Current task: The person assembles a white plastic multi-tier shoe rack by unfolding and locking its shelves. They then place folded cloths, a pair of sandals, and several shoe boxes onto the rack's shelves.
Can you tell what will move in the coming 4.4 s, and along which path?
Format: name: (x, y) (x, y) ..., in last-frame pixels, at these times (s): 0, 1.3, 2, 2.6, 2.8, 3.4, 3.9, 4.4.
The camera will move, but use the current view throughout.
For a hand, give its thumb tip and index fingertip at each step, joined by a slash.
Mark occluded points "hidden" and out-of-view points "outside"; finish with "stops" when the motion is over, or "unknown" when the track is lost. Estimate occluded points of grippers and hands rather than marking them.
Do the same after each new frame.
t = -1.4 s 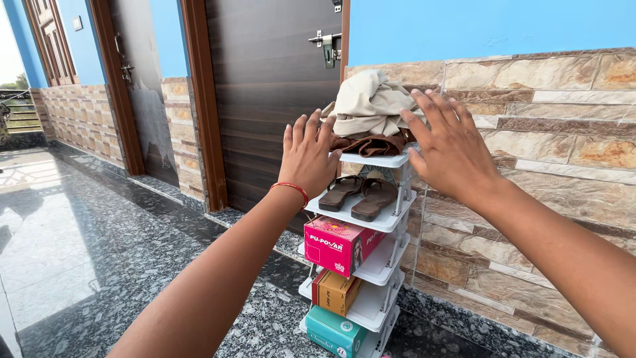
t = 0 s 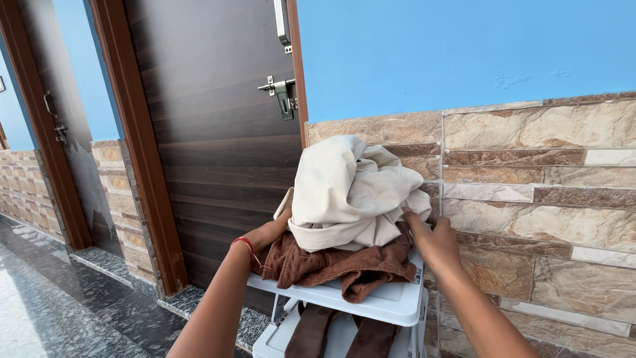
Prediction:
white plastic shoe rack: (348, 318) outside outside outside outside hidden hidden hidden
left hand: (298, 204)/(288, 221) (633, 293)/(568, 294) outside/(590, 280) outside outside unknown
right hand: (408, 213)/(428, 221) outside outside outside unknown

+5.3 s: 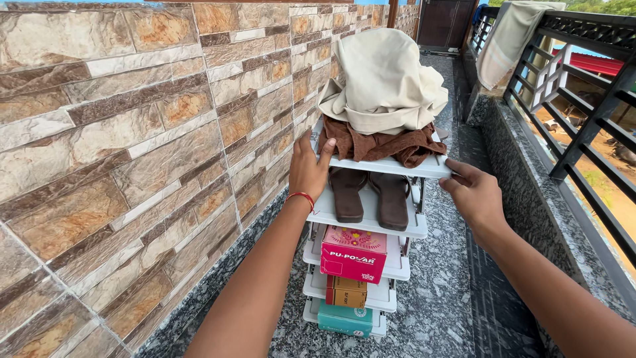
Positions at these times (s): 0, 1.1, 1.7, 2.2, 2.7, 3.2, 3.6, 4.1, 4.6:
brown shoe box: (346, 291) (346, 291) (346, 291) (346, 291) (340, 284) (341, 281) (356, 276) (355, 284) (355, 284)
left hand: (332, 140)/(305, 131) (324, 233)/(319, 230) (331, 260)/(346, 255) (334, 267)/(338, 263) (331, 276)/(327, 272) (332, 273)/(335, 273) (352, 280)/(357, 281) (319, 306)/(317, 304) (317, 305)/(321, 295)
right hand: (442, 183)/(448, 162) (371, 247)/(384, 249) (404, 232)/(409, 234) (417, 241)/(413, 254) (359, 283)/(371, 279) (354, 275)/(374, 269) (363, 279)/(394, 273) (366, 312)/(377, 312) (367, 307)/(372, 304)

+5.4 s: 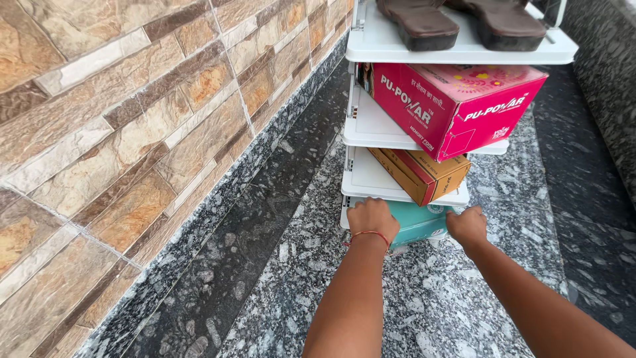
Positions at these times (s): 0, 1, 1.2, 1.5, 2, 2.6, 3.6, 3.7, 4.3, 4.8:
brown sandal: (418, 22) (418, 22) outside outside outside (424, 1) (431, 4) stops
brown sandal: (502, 22) (502, 22) outside outside (501, 9) (497, 1) outside stops
left hand: (388, 216)/(381, 217) (439, 52)/outside (447, 55)/outside (472, 18)/outside (479, 37)/outside (488, 47)/outside outside outside (415, 72)/outside (470, 76)/outside
right hand: (448, 211)/(475, 211) (522, 48)/(536, 14) (492, 53)/outside (481, 44)/outside (492, 39)/(531, 33) (510, 28)/(536, 21) outside outside outside outside

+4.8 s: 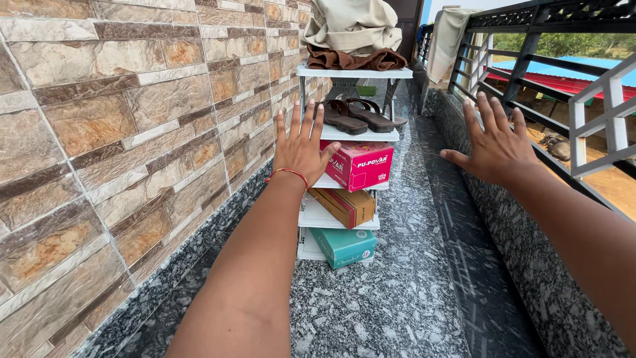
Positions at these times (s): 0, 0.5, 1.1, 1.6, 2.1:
left hand: (338, 143)/(318, 106) (330, 143)/(313, 109) (315, 147)/(298, 115) stops
right hand: (443, 154)/(468, 104) (435, 160)/(458, 111) (431, 167)/(457, 116) stops

